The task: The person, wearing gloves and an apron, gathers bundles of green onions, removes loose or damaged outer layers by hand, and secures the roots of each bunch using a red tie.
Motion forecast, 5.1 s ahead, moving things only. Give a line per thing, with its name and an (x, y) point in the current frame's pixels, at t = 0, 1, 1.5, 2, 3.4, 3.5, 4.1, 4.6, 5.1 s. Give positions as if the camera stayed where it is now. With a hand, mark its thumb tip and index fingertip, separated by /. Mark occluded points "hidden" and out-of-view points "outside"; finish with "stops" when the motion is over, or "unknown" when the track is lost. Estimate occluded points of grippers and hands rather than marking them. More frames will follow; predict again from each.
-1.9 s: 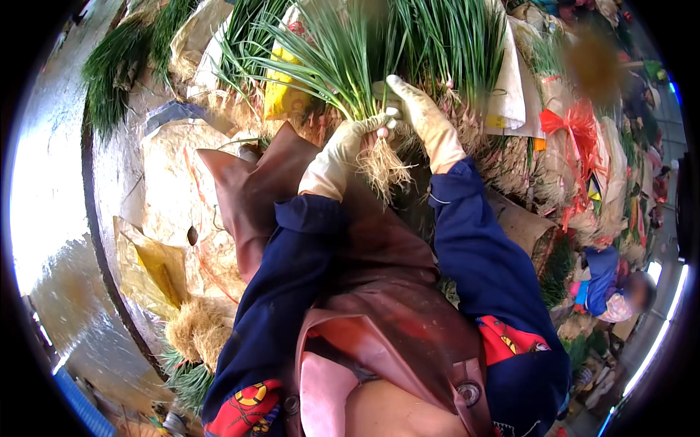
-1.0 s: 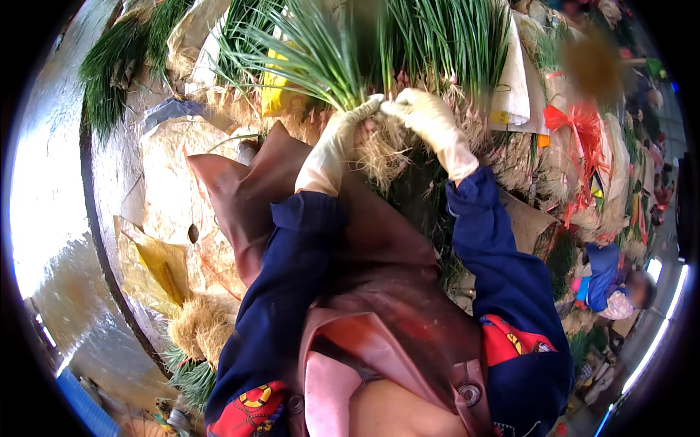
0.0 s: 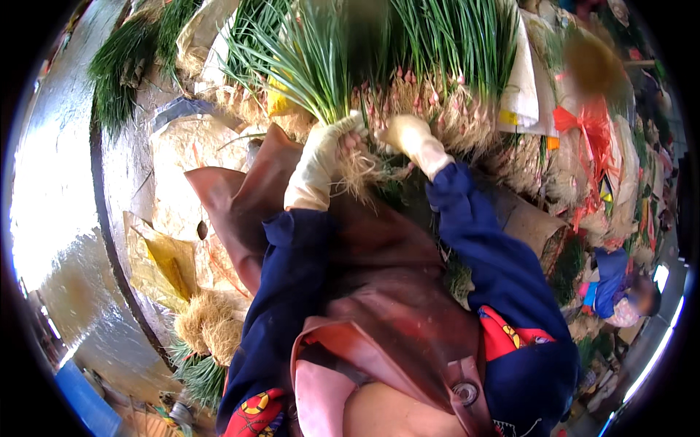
large bunch of green onions: (326, 93) (322, 103) (340, 100) (310, 92) (312, 94) (307, 96) (314, 99) (305, 92) (319, 88)
left hand: (354, 113)/(357, 119) (347, 124)/(349, 130) (368, 124)/(367, 125) (338, 110)/(343, 95) (338, 110)/(345, 104) (335, 114)/(341, 108) (346, 117)/(353, 117) (330, 111)/(339, 94) (352, 103)/(357, 98)
right hand: (379, 133)/(396, 137) (390, 143)/(405, 152) (364, 144)/(376, 141) (368, 90)/(390, 95) (379, 80)/(393, 96) (370, 77)/(385, 90) (372, 84)/(369, 79) (372, 68)/(380, 78) (383, 62)/(389, 72)

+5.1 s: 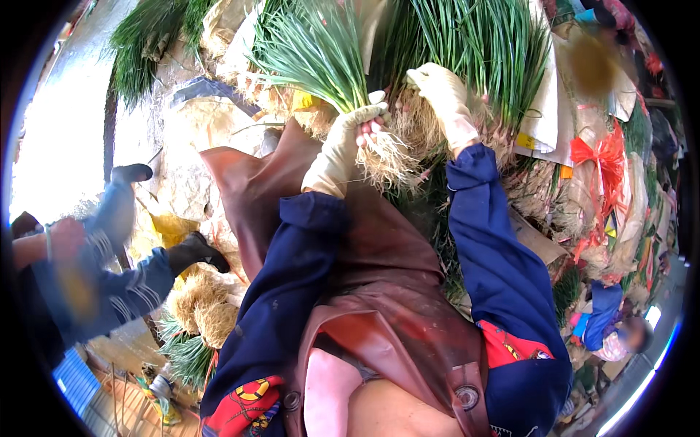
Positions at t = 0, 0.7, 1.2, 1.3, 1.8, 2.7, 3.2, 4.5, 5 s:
large bunch of green onions: (342, 87) (357, 92) (346, 89) (341, 86) (346, 87) (367, 102) (366, 99) (382, 97) (385, 95)
left hand: (374, 108)/(379, 103) (397, 116)/(402, 118) (374, 109)/(378, 87) (366, 107)/(378, 87) (374, 108)/(382, 95) (403, 131)/(417, 126) (391, 129)/(407, 128) (397, 124)/(420, 126) (399, 123)/(418, 115)
right hand: (411, 70)/(415, 81) (386, 89)/(393, 86) (446, 118)/(460, 121) (445, 128)/(454, 132) (452, 96)/(460, 105) (422, 149)/(425, 144) (411, 108)/(411, 113) (425, 106)/(424, 105) (475, 112)/(484, 117)

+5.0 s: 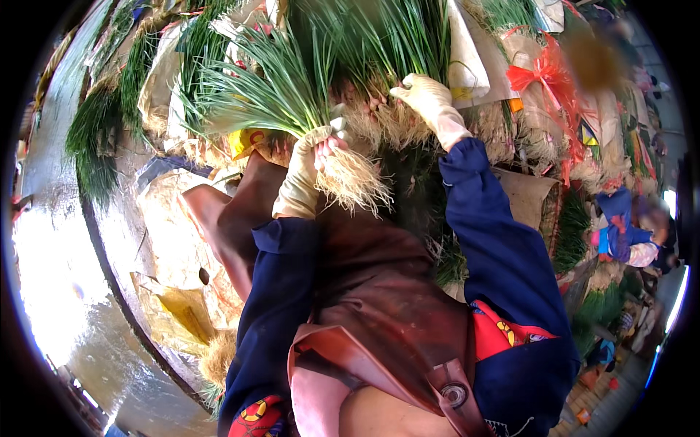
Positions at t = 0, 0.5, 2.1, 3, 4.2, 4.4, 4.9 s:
large bunch of green onions: (301, 111) (304, 115) (313, 116) (302, 123) (139, 264) (170, 266) (201, 249)
left hand: (322, 131)/(339, 116) (327, 133)/(345, 121) (334, 137)/(349, 145) (343, 142)/(354, 139) (152, 264)/(156, 257) (177, 262)/(181, 256) (217, 264)/(216, 259)
right hand: (398, 88)/(409, 88) (371, 124)/(382, 115) (372, 135)/(364, 131) (432, 111)/(447, 100) (144, 275)/(149, 273) (169, 267)/(179, 265) (203, 243)/(211, 242)

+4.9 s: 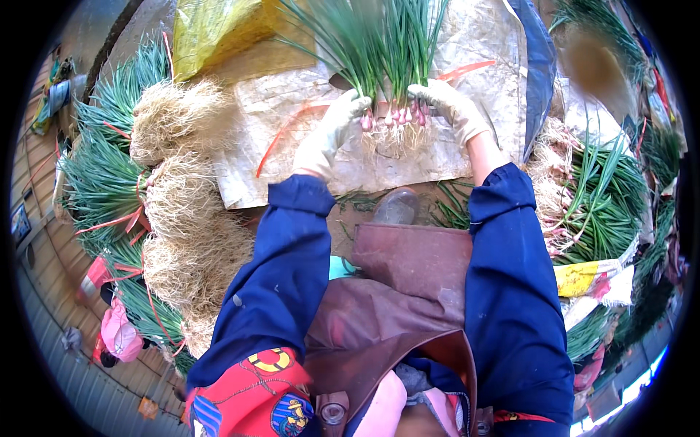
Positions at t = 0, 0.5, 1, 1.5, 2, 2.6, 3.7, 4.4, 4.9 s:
large bunch of green onions: (388, 68) (380, 70) (380, 70) (380, 58) (382, 61) (386, 74) (410, 98) stops
small bunch of green onions: hidden hidden hidden hidden hidden hidden hidden (495, 359) (533, 358)
left hand: (366, 102)/(370, 93) (352, 119)/(345, 116) (348, 117)/(343, 116) (411, 111)/(393, 103) (360, 99)/(357, 97) (359, 112)/(359, 110) (550, 336)/(566, 286) (490, 363)/(486, 362) (526, 366)/(529, 356)
right hand: (410, 86)/(407, 99) (451, 85)/(450, 77) (470, 96)/(469, 80) (560, 146)/(560, 128) (510, 127)/(506, 114) (422, 94)/(424, 81) (521, 349)/(515, 350) (511, 358)/(510, 350) (490, 347)/(481, 348)

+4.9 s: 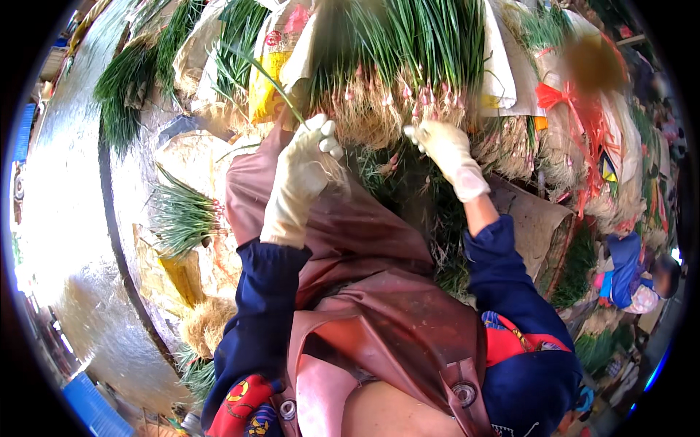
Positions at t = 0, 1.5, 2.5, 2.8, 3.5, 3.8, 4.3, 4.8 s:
small bunch of green onions: (301, 120) (311, 132) (315, 144) (321, 124) (350, 115) (334, 131) (340, 118) (345, 120)
left hand: (308, 129)/(322, 116) (340, 116)/(354, 115) (315, 154)/(334, 151) (325, 114)/(344, 110) (371, 115)/(379, 121) (344, 139)/(359, 139) (365, 113)/(367, 116) (363, 125)/(372, 127)
right hand: (405, 139)/(421, 146) (376, 122)/(396, 123) (401, 161)/(409, 163) (389, 98)/(409, 106) (378, 95)/(374, 102) (399, 134)/(401, 139) (392, 123)/(404, 119) (364, 101)/(363, 108)

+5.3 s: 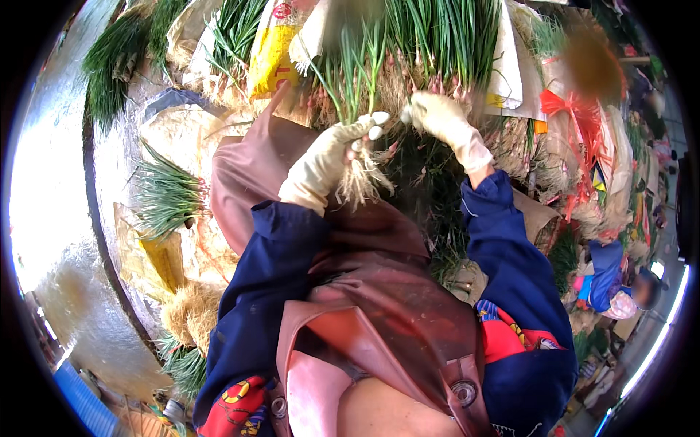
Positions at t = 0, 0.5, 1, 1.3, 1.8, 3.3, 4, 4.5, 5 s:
small bunch of green onions: (352, 109) (348, 104) (343, 102) (362, 106) (345, 109) (361, 100) (354, 97) (360, 96) (354, 98)
left hand: (366, 121)/(377, 119) (374, 104)/(377, 103) (371, 102)/(375, 98) (381, 110)/(383, 115) (365, 120)/(375, 120) (375, 114)/(384, 116) (376, 105)/(379, 99) (382, 99)/(384, 96) (380, 104)/(377, 108)
right hand: (406, 119)/(408, 123) (401, 107)/(412, 110) (404, 98)/(417, 105) (387, 105)/(391, 113) (417, 141)/(425, 148) (422, 94)/(436, 101) (394, 118)/(404, 130) (406, 106)/(416, 114) (382, 124)/(390, 125)

